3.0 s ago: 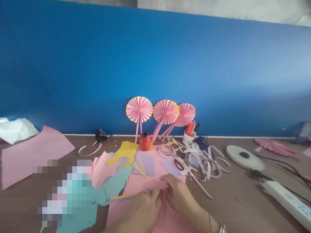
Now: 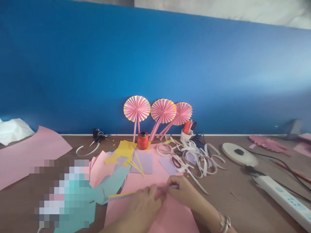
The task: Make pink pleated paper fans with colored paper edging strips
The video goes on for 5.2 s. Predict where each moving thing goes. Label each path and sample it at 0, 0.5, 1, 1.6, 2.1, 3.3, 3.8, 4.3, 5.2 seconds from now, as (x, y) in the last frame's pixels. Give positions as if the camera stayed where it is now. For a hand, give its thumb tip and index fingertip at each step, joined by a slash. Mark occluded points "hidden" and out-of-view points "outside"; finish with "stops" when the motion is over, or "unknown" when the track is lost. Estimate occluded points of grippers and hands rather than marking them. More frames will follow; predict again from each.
pink paper sheet with yellow edging: (146, 216) (146, 215) (146, 215) (146, 216) (147, 216) (143, 201) (143, 186) (156, 184) (160, 203)
purple paper edging strip: (136, 194) (137, 194) (137, 193) (137, 193) (138, 193) hidden (122, 191) (139, 191) hidden
roll of double-sided tape: (164, 150) (164, 150) (164, 150) (164, 150) (164, 150) (164, 150) (164, 150) (164, 150) (164, 142)
left hand: (153, 205)/(162, 194) (154, 207)/(164, 193) (151, 210)/(165, 195) (151, 209)/(166, 194) (150, 206)/(162, 193) (146, 176)/(140, 185) unknown
right hand: (170, 189)/(169, 193) (175, 188)/(172, 191) (174, 188)/(171, 190) (172, 188)/(172, 189) (169, 187)/(168, 190) (164, 159)/(165, 166) (152, 147)/(154, 152) (167, 169)/(160, 167) (161, 147)/(161, 149)

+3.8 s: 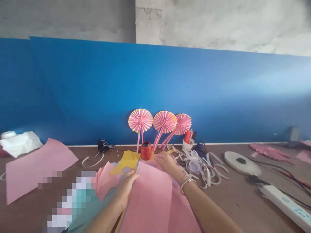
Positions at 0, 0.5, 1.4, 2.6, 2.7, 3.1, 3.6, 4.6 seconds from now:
pink paper sheet with yellow edging: (148, 197) (162, 195) (166, 216) outside stops
purple paper edging strip: (127, 204) (144, 203) hidden hidden hidden hidden hidden hidden
roll of double-sided tape: (167, 159) (167, 159) (167, 151) (165, 159) (165, 159) (188, 151) (191, 144) (153, 164)
white tape strip with peel-off backing: hidden hidden hidden hidden hidden (157, 145) (151, 145) (146, 158)
right hand: (155, 157)/(157, 162) (171, 180)/(164, 178) (164, 156)/(164, 159) (171, 153)/(169, 157) (171, 153)/(168, 157) (192, 146)/(191, 147) (187, 147)/(186, 145) (154, 170)/(160, 179)

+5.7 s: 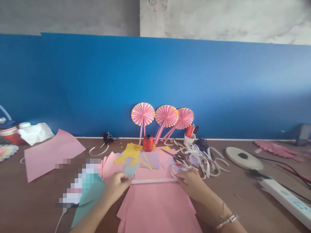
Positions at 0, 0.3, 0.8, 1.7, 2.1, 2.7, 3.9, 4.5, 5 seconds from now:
roll of double-sided tape: (177, 171) (177, 171) (178, 167) (193, 157) stops
white tape strip with peel-off backing: (155, 181) (154, 181) (154, 177) (146, 166) (154, 174) (154, 178) (154, 183) stops
left hand: (129, 180)/(129, 184) (130, 180)/(130, 184) (130, 176)/(129, 180) (131, 161)/(130, 166) (140, 165)/(140, 170) (132, 176)/(131, 180) (131, 180)/(132, 185) stops
right hand: (181, 178)/(179, 185) (182, 179)/(183, 187) (182, 175)/(179, 180) (173, 176)/(168, 173) (164, 183)/(163, 157) (175, 178)/(171, 175) (179, 184)/(175, 179) stops

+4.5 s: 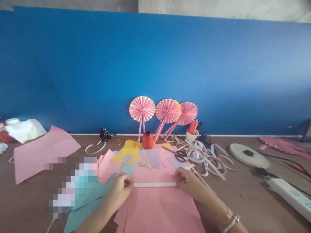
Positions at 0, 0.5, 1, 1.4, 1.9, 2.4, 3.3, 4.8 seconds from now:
left hand: (129, 184)/(132, 187) (129, 182)/(131, 187) (129, 182)/(131, 187) (129, 183)/(131, 186) (129, 182)/(131, 187) (129, 182)/(131, 186) (129, 183)/(131, 187) (138, 181)/(139, 173)
right hand: (183, 185)/(176, 180) (182, 185)/(175, 180) (182, 185)/(176, 180) (182, 186)/(175, 180) (182, 186)/(175, 179) (183, 186)/(176, 179) (183, 184)/(180, 177) (170, 184)/(167, 185)

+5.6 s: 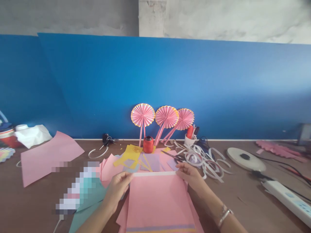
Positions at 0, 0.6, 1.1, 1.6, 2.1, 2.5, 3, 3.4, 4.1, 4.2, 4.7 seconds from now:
pink paper sheet with yellow edging: (158, 202) (162, 199) (159, 204) (159, 202) (158, 204) (158, 205) (157, 207) (158, 208) (156, 210) (156, 210) (159, 209)
purple paper edging strip: (160, 228) (165, 222) (164, 228) (164, 223) (169, 224) hidden hidden hidden hidden hidden hidden
white tape strip with peel-off backing: (155, 173) (157, 171) (171, 175) (166, 170) (168, 173) (169, 178) (170, 180) (170, 181) (174, 185) stops
left hand: (135, 173)/(133, 181) (138, 178)/(136, 181) (140, 179)/(139, 186) (137, 181)/(138, 188) (139, 181)/(138, 187) (136, 182)/(137, 187) (138, 179)/(139, 187) (138, 182)/(140, 188) (139, 182)/(138, 188) stops
right hand: (176, 172)/(176, 168) (180, 166)/(178, 165) (146, 176)/(144, 182) (143, 179)/(142, 186) (144, 177)/(137, 175) (146, 179)/(138, 177) (143, 177)/(141, 183) (144, 180)/(142, 187) (146, 180)/(140, 184) (146, 181)/(140, 185) (145, 178)/(141, 179)

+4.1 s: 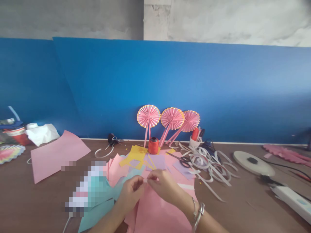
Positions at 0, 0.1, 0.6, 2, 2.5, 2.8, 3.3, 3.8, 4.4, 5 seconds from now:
pink paper sheet with yellow edging: (164, 211) (164, 211) (166, 210) (170, 201) (169, 210) (169, 212) (170, 215) (169, 213) stops
white tape strip with peel-off backing: (181, 186) (181, 187) (182, 185) (168, 166) (186, 154) (180, 161) (178, 155) stops
left hand: (145, 183)/(145, 188) (145, 184)/(144, 189) (145, 182)/(144, 188) (143, 182)/(140, 189) (142, 189)/(142, 189) (142, 194)/(144, 183) (142, 198)/(146, 183) stops
right hand: (153, 181)/(147, 185) (153, 182)/(146, 186) (152, 179)/(147, 179) (175, 159)/(174, 161) (195, 148)/(194, 148) (181, 155)/(178, 154) (174, 164)/(174, 168) (163, 172)/(160, 175) (167, 168)/(164, 166) (166, 175)/(163, 176)

